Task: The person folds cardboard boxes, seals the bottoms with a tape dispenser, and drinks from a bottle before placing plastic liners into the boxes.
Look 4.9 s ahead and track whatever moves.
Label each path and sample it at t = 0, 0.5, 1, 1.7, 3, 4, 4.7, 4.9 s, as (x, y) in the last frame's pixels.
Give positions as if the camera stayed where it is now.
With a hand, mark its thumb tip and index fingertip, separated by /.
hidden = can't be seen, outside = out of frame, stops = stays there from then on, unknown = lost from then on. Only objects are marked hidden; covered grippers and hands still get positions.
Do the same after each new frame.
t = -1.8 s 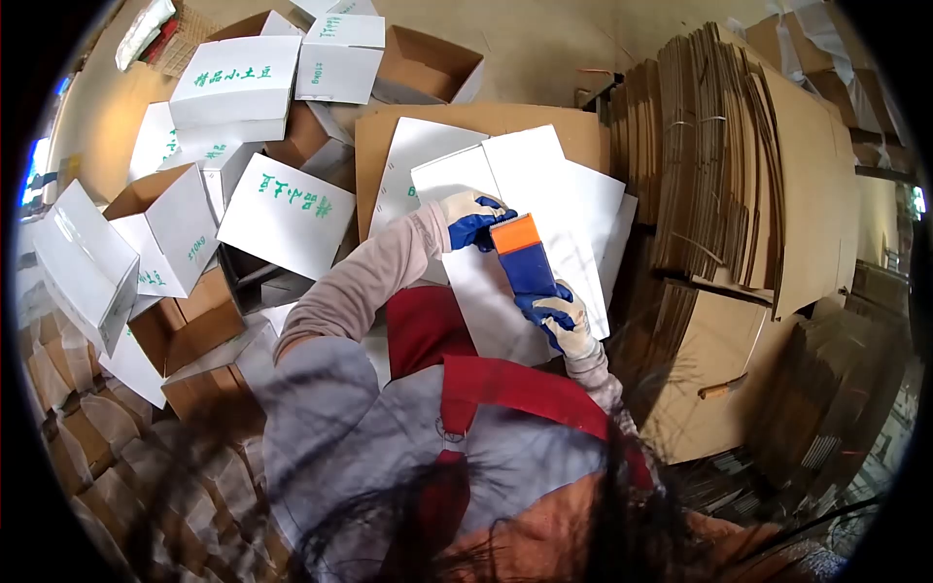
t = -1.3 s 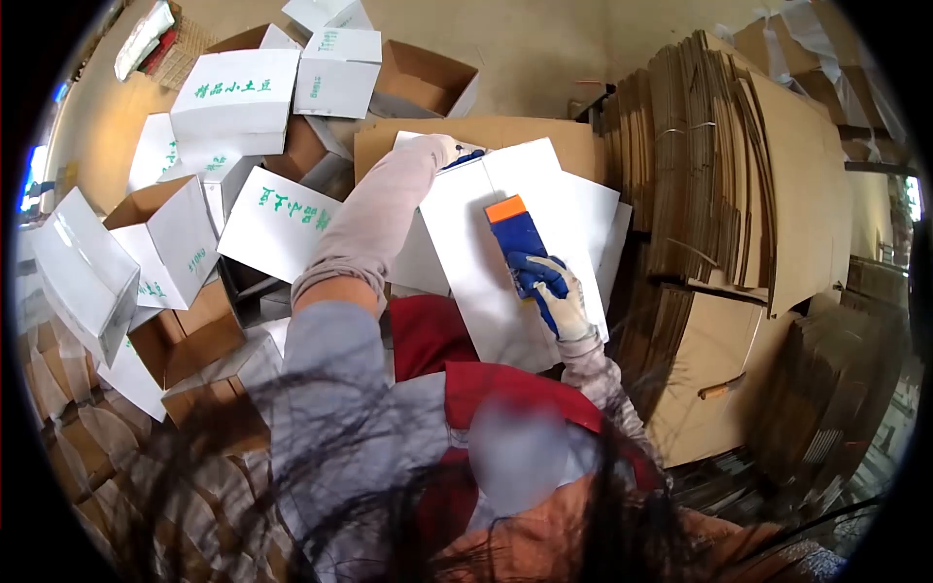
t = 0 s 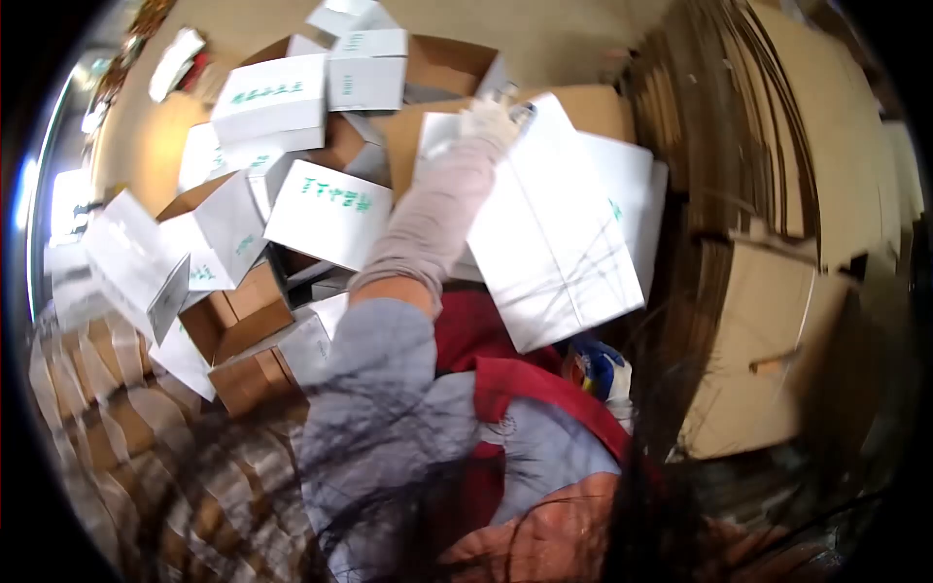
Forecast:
blue and orange tape dispenser: (590, 367) (426, 199) (562, 280) (729, 311) (685, 231) (638, 239) (553, 228) (551, 230)
white cardboard box with green lettering: (547, 226) (277, 128) (186, 87) (196, 102) stops
white cardboard box with green lettering: (618, 187) (618, 187) (528, 200) (529, 233) (541, 211) (525, 215) (547, 218) (542, 216)
left hand: (530, 112)/(509, 91) (156, 133)/(145, 145) (516, 152)/(511, 121) (526, 193)/(537, 171) (613, 366)/(614, 313) (516, 204)/(519, 188) (546, 105)/(525, 105) (534, 89)/(515, 95)
right hand: (583, 360)/(584, 353) (439, 221)/(436, 205) (570, 294)/(567, 279) (721, 340)/(729, 318) (654, 258)/(664, 245) (591, 279)/(603, 252) (570, 288)/(564, 265) (563, 279)/(556, 263)

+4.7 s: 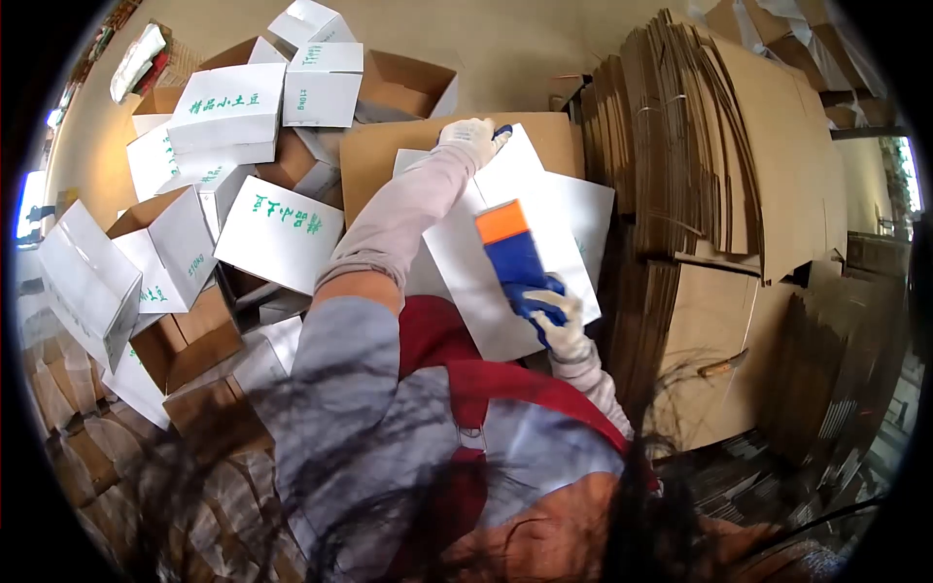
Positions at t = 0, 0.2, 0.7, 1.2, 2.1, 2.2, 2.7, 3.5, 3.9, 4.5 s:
blue and orange tape dispenser: (515, 258) (510, 259) (514, 266) (504, 228) (553, 377) (539, 366) (325, 231) (557, 364) (706, 286) (507, 154)
white cardboard box with green lettering: (503, 245) (499, 243) (495, 238) (501, 238) (513, 251) (506, 251) (152, 109) (201, 34) (228, 28) (238, 17)
white cardboard box with green lettering: (580, 216) (580, 216) (580, 216) (580, 216) (580, 216) (580, 216) (580, 216) (504, 223) (516, 266) (470, 234)
left hand: (508, 136)/(486, 133) (498, 119)/(477, 124) (497, 213)/(491, 224) (461, 146)/(450, 140) (513, 151)/(489, 129) (508, 152)/(486, 133) (64, 175)/(52, 183) (499, 184)/(499, 162) (472, 253)/(482, 237) (492, 290)/(491, 275)
right hand: (531, 313)/(525, 293) (522, 305)/(515, 289) (530, 313)/(519, 296) (517, 263)/(512, 240) (541, 365)/(542, 358) (535, 351)/(537, 348) (371, 256)/(346, 237) (565, 375)/(564, 361) (705, 328)/(705, 304) (482, 178)/(499, 165)

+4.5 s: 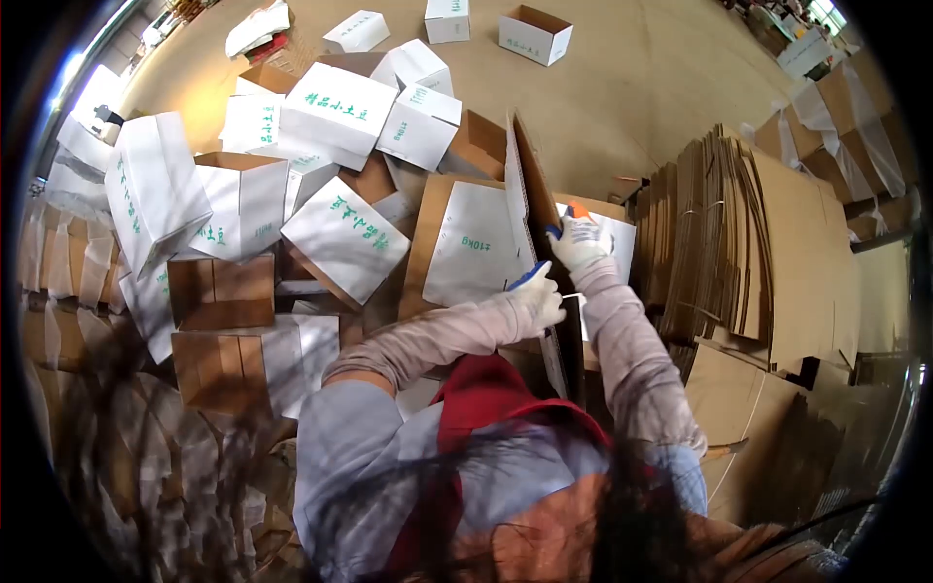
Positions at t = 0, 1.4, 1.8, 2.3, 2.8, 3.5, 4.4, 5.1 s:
blue and orange tape dispenser: (577, 217) (661, 305) (618, 309) (567, 291) (568, 299) (570, 269) hidden (506, 290)
white cardboard box with green lettering: (542, 262) (572, 277) (552, 282) (559, 292) (560, 278) (552, 300) (558, 295) (328, 32)
left hand: (540, 324)/(543, 312) (560, 241)/(562, 225) (542, 186)/(538, 168) (584, 197)/(568, 197) (566, 265)/(560, 262) (530, 215)/(524, 207) (583, 212)/(567, 198) (453, 139)/(446, 114)
right hand: (554, 231)/(568, 226) (631, 319)/(642, 312) (591, 337)/(591, 320) (571, 331)/(571, 314) (570, 342)/(567, 324) (573, 297)/(572, 274) (545, 398)/(545, 400) (513, 303)/(510, 293)

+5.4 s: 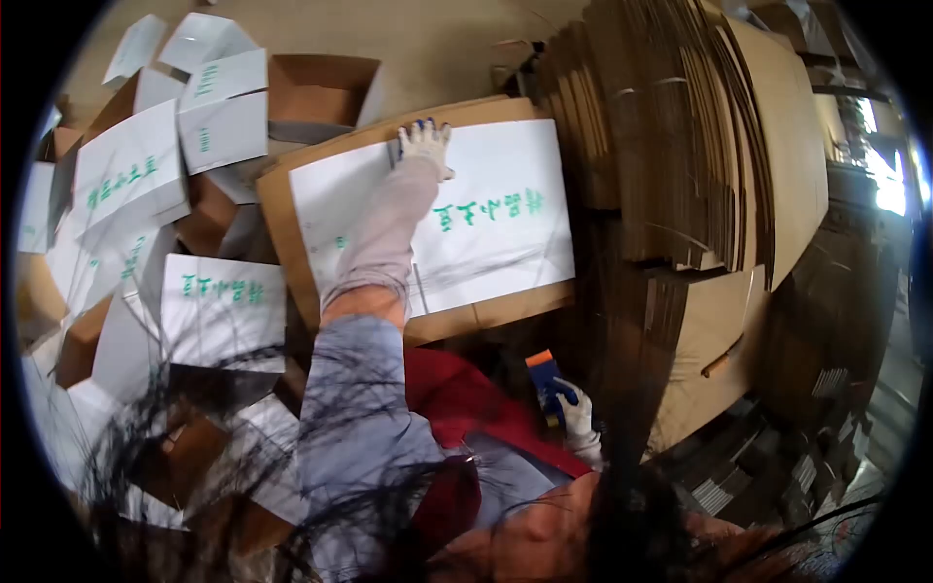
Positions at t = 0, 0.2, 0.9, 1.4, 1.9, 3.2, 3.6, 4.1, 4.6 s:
blue and orange tape dispenser: (547, 386) (548, 411) (773, 392) (576, 229) (652, 214) (649, 289) (585, 301) (529, 344) (508, 322)
white cardboard box with green lettering: (437, 222) (440, 249) (529, 379) (514, 305) (575, 297) (514, 321) (480, 327) (485, 295) (482, 307)
left hand: (450, 173)/(445, 126) (425, 203)/(425, 163) (504, 399)/(520, 386) (526, 338)/(532, 326) (541, 370)/(542, 361) (488, 214)/(464, 182) (357, 231)/(343, 196) (467, 154)/(438, 157) (479, 290)/(465, 263)
right hand: (556, 397)/(553, 384) (553, 417)/(549, 404) (747, 401)/(760, 381) (510, 257)/(539, 226) (621, 231)/(629, 209) (603, 308)/(613, 292) (545, 337)/(541, 316) (557, 384)/(545, 368) (531, 366)/(517, 348)

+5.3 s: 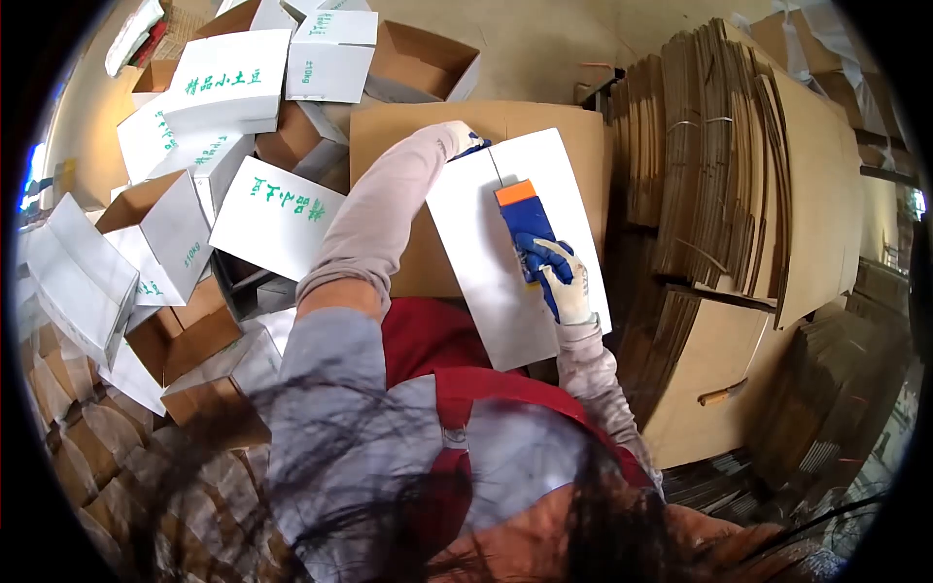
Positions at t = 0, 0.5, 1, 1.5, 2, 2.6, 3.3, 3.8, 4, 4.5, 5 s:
blue and orange tape dispenser: (528, 229) (556, 382) (551, 371) (441, 241) (687, 331) (687, 485) (680, 444) stops
white cardboard box with green lettering: (518, 245) (525, 260) (528, 256) (272, 152) hidden hidden hidden hidden hidden hidden hidden
left hand: (476, 143)/(468, 139) (530, 142)/(512, 127) (535, 145)/(510, 136) (139, 123)/(144, 118) (406, 184)/(404, 162) (605, 383)/(615, 363) (575, 352)/(587, 343) (535, 366)/(541, 361) (511, 369)/(516, 365) (550, 387)/(559, 382) (444, 426)/(447, 428)
right hand: (539, 267)/(533, 246) (566, 414)/(563, 400) (548, 360)/(546, 356) (426, 244)/(421, 224) (673, 376)/(690, 358) (698, 503)/(708, 491) (619, 458)/(636, 460) (420, 429)/(419, 420) (386, 406)/(390, 399) (384, 420)/(390, 414) (352, 412)/(355, 409)

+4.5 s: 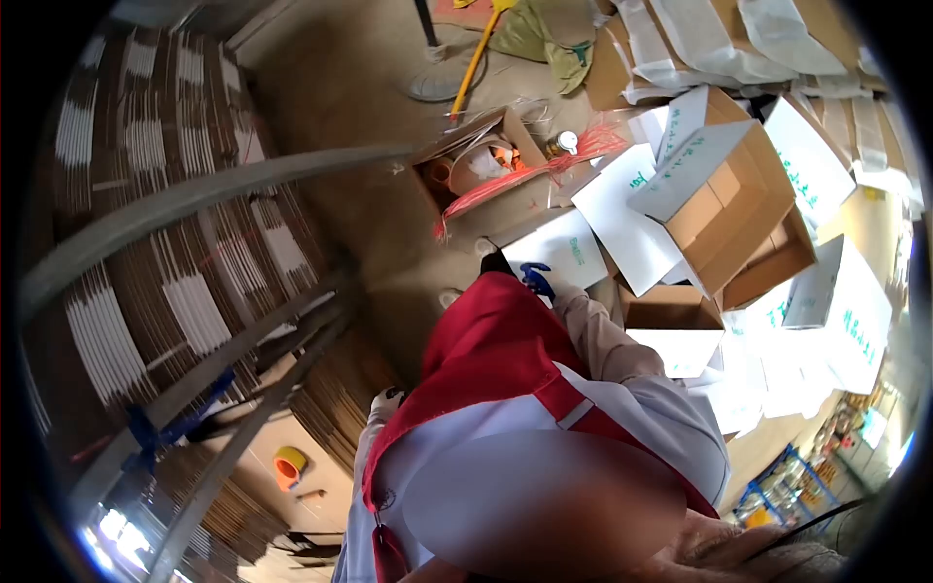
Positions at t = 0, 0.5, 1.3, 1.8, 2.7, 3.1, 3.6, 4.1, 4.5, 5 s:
clear bottle with white cap: (563, 144) (563, 144) (558, 142) (561, 131) (370, 323) (281, 430) (280, 431) (303, 494) (306, 513) (287, 568)
left hand: (404, 396)/(394, 390) (454, 285)/(444, 268) (466, 267)/(463, 249) (475, 283)/(472, 276) (412, 582)/(397, 562) (362, 405)/(236, 353) (341, 389)/(233, 399) (368, 466)/(270, 414) (367, 467)/(276, 430) (353, 516)/(238, 449)
right hand: (526, 268)/(520, 267) (543, 179)/(541, 182) (557, 144)/(558, 147) (576, 147)/(571, 148) (415, 308)/(410, 304) (283, 450)/(300, 442) (307, 430)/(226, 397) (339, 509)/(264, 499) (334, 521)/(295, 545) outside

